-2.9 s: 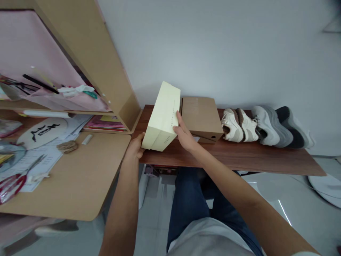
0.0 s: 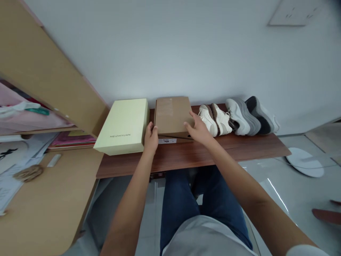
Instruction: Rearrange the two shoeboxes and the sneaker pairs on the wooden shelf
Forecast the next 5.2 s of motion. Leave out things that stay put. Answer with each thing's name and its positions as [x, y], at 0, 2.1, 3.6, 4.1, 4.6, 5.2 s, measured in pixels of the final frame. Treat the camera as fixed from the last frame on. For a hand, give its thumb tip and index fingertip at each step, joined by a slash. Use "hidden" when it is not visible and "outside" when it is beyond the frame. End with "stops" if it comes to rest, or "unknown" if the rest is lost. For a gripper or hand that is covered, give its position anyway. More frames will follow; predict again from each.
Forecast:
brown cardboard shoebox: [174, 119] [174, 116] hidden [170, 121] [169, 121] [165, 121]
left hand: [156, 126]/[153, 122] [165, 116]/[164, 110] unknown
right hand: [184, 123]/[188, 110] [181, 116]/[179, 107] unknown

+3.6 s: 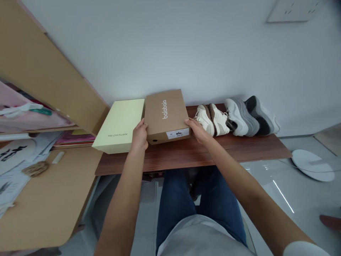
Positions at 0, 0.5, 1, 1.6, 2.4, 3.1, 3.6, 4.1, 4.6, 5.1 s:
small cream sneaker: [205, 120] [205, 120] [205, 120] [206, 120] [200, 119] [193, 115] stops
small cream sneaker: [219, 119] [219, 119] [219, 119] [219, 119] [217, 117] [212, 113] [209, 115] stops

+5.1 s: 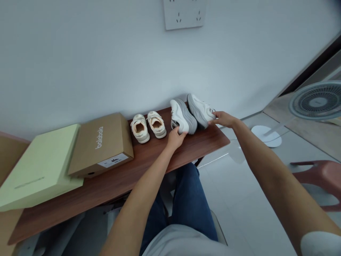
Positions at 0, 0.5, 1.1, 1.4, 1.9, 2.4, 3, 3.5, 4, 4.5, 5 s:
small cream sneaker: [140, 129] [140, 129] [140, 129] [140, 129] [140, 129] [140, 129] [140, 129] [139, 130] [147, 126] [145, 129] [145, 131]
small cream sneaker: [157, 124] [157, 124] [157, 124] [157, 124] [157, 124] [157, 124] [157, 124] [155, 125] [165, 123] [161, 125] [161, 126]
gray and white sneaker: [183, 117] [175, 113] [177, 114] [177, 114] [178, 118] [178, 118] [178, 118] [178, 118] [178, 118] [178, 118] [182, 114]
gray and white sneaker: [201, 110] [197, 106] [194, 110] [193, 109] [193, 112] [193, 112] [193, 112] [193, 112] [193, 112] [193, 112] [202, 108]
left hand: [186, 132]/[184, 132] [185, 126]/[183, 123] [188, 126]/[186, 123] [189, 125]/[187, 121] [168, 159]/[169, 146] unknown
right hand: [207, 124]/[209, 122] [202, 119]/[202, 115] [198, 122]/[197, 118] [198, 121]/[196, 116] [180, 143]/[175, 138] [114, 152]/[125, 138] [116, 143]/[108, 153] [149, 135]/[150, 129] [167, 128]/[169, 130] [173, 132]/[174, 125] [206, 113]/[212, 112]

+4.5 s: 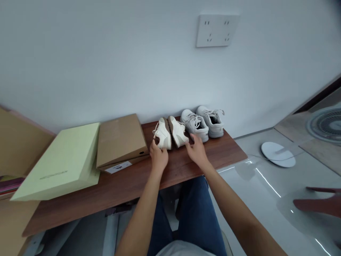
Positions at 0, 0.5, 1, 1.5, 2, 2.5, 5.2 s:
pale yellow shoebox: [62, 161] [62, 161] [62, 161] [62, 161] [62, 161] [55, 163] [82, 159]
gray and white sneaker: [211, 122] [220, 119] [218, 122] stops
left hand: [164, 147]/[158, 139] [208, 133]/[203, 131] [198, 154]/[191, 144] [100, 163]/[101, 160] [63, 194]/[62, 182] outside/[3, 189] [30, 186]/[52, 177]
right hand: [192, 140]/[193, 133] [225, 124]/[230, 124] [230, 129]/[236, 130] [129, 157]/[134, 145] [111, 176]/[114, 158] [72, 180]/[93, 164] unknown

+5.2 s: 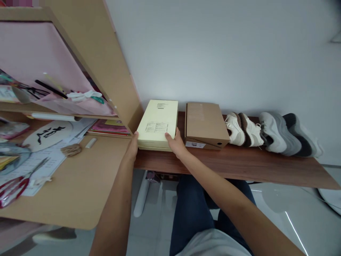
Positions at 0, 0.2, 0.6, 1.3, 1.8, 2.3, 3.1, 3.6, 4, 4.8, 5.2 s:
pale yellow shoebox: [158, 125] [158, 125] [155, 122] [157, 120] [158, 119] [165, 120] [155, 122] stops
left hand: [135, 132]/[141, 131] [135, 130]/[144, 129] [132, 131]/[133, 130] [138, 122]/[132, 118] [129, 123]/[139, 125] [147, 134]/[149, 134] [132, 125]/[130, 125] [136, 129]/[134, 129] [135, 130]/[129, 129] [182, 132]/[186, 132] [186, 125]/[181, 122]

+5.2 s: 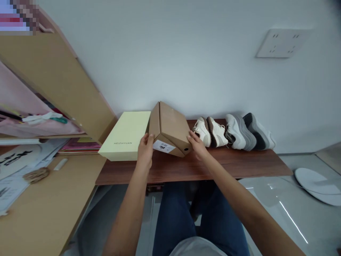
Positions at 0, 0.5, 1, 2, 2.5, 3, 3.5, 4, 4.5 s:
brown cardboard shoebox: [170, 129] [169, 132] [178, 130] [169, 130] stops
small cream sneaker: [202, 132] [202, 132] [202, 132] [202, 132] [202, 132] [202, 132] [201, 131] [200, 131] [199, 124]
left hand: [152, 136]/[150, 133] [161, 133]/[159, 126] [163, 150]/[164, 150] [153, 139]/[151, 134] [152, 139]/[151, 135] [179, 143]/[168, 132] [204, 147]/[196, 136] [203, 141]/[201, 136] [202, 139]/[205, 135]
right hand: [187, 136]/[188, 130] [182, 131]/[177, 127] [190, 132]/[192, 120] unknown

